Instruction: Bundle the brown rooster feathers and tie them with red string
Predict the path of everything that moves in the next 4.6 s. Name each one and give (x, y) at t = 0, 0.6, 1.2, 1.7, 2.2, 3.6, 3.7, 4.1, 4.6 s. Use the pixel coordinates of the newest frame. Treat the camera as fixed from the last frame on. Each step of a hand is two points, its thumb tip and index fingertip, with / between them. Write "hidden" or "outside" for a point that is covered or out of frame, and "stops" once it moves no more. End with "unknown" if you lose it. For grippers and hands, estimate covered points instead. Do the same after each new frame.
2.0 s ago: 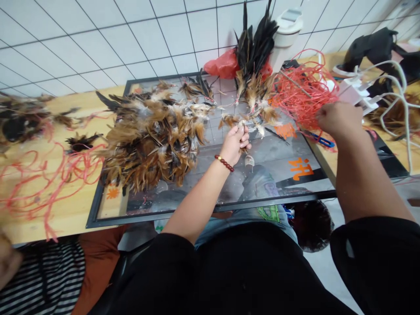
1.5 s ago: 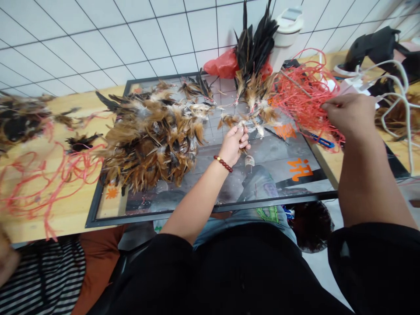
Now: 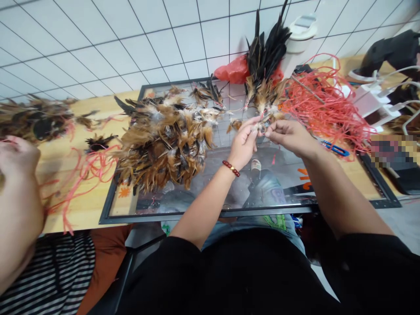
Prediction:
small bundle of brown feathers: (258, 131) (261, 144) (263, 141) (249, 138) (251, 139) (259, 138) (260, 138) (264, 139) (267, 149)
piece of red string: (264, 125) (265, 140) (268, 135) hidden hidden (268, 136) (262, 139) (265, 140) (270, 142)
left hand: (259, 129)/(260, 135) (265, 146)/(265, 152) (269, 137)/(267, 145) (251, 133)/(253, 137) (253, 135)/(254, 139) unknown
right hand: (259, 135)/(268, 136) (265, 142)/(268, 144) (263, 136)/(269, 139) (350, 96)/(346, 103) (312, 129)/(312, 126) (268, 141)/(265, 144) (265, 145)/(262, 148) (264, 145)/(267, 149) (266, 141)/(272, 143)

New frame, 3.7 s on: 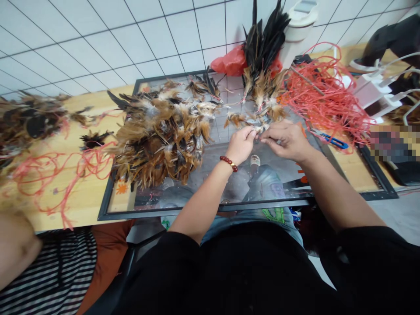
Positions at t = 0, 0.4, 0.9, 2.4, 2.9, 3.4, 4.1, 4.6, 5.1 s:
small bundle of brown feathers: (257, 132) (261, 133) (264, 142) (261, 150) (260, 140) (257, 140) (261, 135) (263, 137) (263, 131)
piece of red string: (259, 133) (263, 134) (267, 136) hidden (262, 134) (262, 132) (260, 128) (262, 129) (264, 126)
left hand: (258, 134)/(256, 141) (261, 134)/(260, 143) (272, 142)/(266, 153) (270, 147)/(265, 151) (266, 136)/(266, 144) (267, 132)/(261, 135) (259, 129)/(263, 130) (262, 128)/(262, 130) (264, 126)/(257, 132)
right hand: (262, 139)/(260, 142) (261, 139)/(265, 143) (263, 134)/(270, 137) (259, 142)/(261, 138) (263, 137)/(263, 137) (263, 134)/(261, 135) (261, 131)/(263, 136) (263, 132)/(265, 132) (266, 123)/(271, 129)

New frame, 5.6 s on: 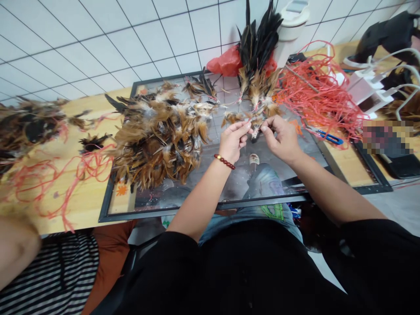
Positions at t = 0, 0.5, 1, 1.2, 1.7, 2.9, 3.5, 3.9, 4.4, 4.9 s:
small bundle of brown feathers: (256, 129) (256, 132) (256, 135) (256, 134) (260, 130) (257, 136) (257, 143) (254, 138) (257, 133) (255, 132)
left hand: (253, 123)/(250, 126) (257, 137)/(254, 146) (260, 133)/(257, 142) (257, 130)/(258, 133) (262, 132)/(258, 131) (255, 130)/(253, 126) (253, 130)/(253, 119) (256, 126)/(248, 113) (262, 130)/(259, 128) (259, 128)/(254, 133)
right hand: (258, 127)/(263, 132) (258, 131)/(258, 133) (256, 130)/(258, 133) (259, 129)/(261, 134) (268, 128)/(267, 133) (255, 134)/(254, 124) (258, 130)/(259, 134) (257, 131)/(261, 129) (259, 125)/(260, 129) (254, 129)/(257, 128)

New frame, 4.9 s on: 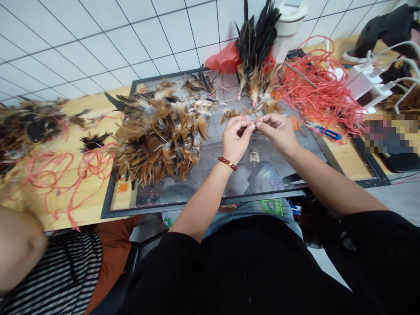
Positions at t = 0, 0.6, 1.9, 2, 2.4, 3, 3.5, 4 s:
small bundle of brown feathers: (254, 128) (255, 125) (256, 123) (257, 121) (255, 123) (255, 124) (256, 118) (255, 117)
left hand: (257, 123)/(253, 129) (255, 127)/(255, 131) (258, 126)/(252, 130) (257, 125)/(251, 128) (249, 118)/(244, 128) (257, 123)/(247, 125) (256, 129)/(248, 129) (257, 131)/(255, 137)

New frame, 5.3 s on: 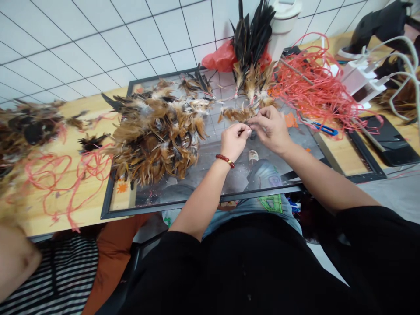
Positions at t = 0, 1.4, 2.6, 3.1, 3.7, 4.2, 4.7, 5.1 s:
small bundle of brown feathers: (248, 118) (252, 123) (250, 138) (251, 126) (255, 112) (255, 107) (239, 80) (242, 79)
piece of red string: (250, 128) (252, 126) (249, 127) (251, 122) (246, 123) (249, 119) hidden hidden
right hand: (252, 125)/(249, 124) (254, 126)/(246, 128) (246, 129)/(248, 132) (252, 120)/(256, 125) (253, 126)/(254, 117) (259, 114)/(261, 115) (261, 113)/(259, 115) (259, 114)/(256, 116)

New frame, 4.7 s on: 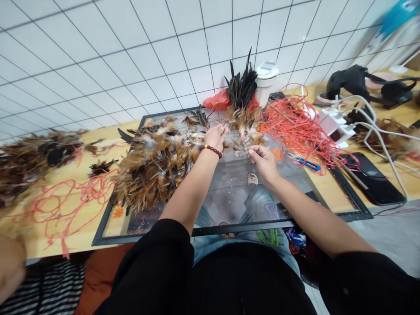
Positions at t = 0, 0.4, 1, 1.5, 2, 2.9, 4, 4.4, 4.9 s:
single brown and white feather: (241, 149) (241, 148) (237, 151) (239, 151) (238, 152) (214, 156) (221, 153) (220, 154) (223, 156)
single brown feather: hidden hidden hidden hidden hidden hidden (240, 154) (234, 162) (236, 159)
left hand: (224, 127)/(222, 124) (232, 130)/(230, 125) (223, 157)/(224, 153) (225, 159)/(226, 154) (223, 159)/(224, 153) (216, 157)/(216, 152) (219, 157)/(219, 151) (219, 157)/(219, 152) (224, 159)/(225, 155)
right hand: (248, 150)/(248, 150) (246, 150)/(245, 151) (243, 152)/(244, 154) (244, 153)/(245, 154) (243, 154)/(245, 154) (208, 136)/(207, 132) (243, 156)/(244, 157) (232, 163)/(237, 163) (239, 159)/(241, 163)

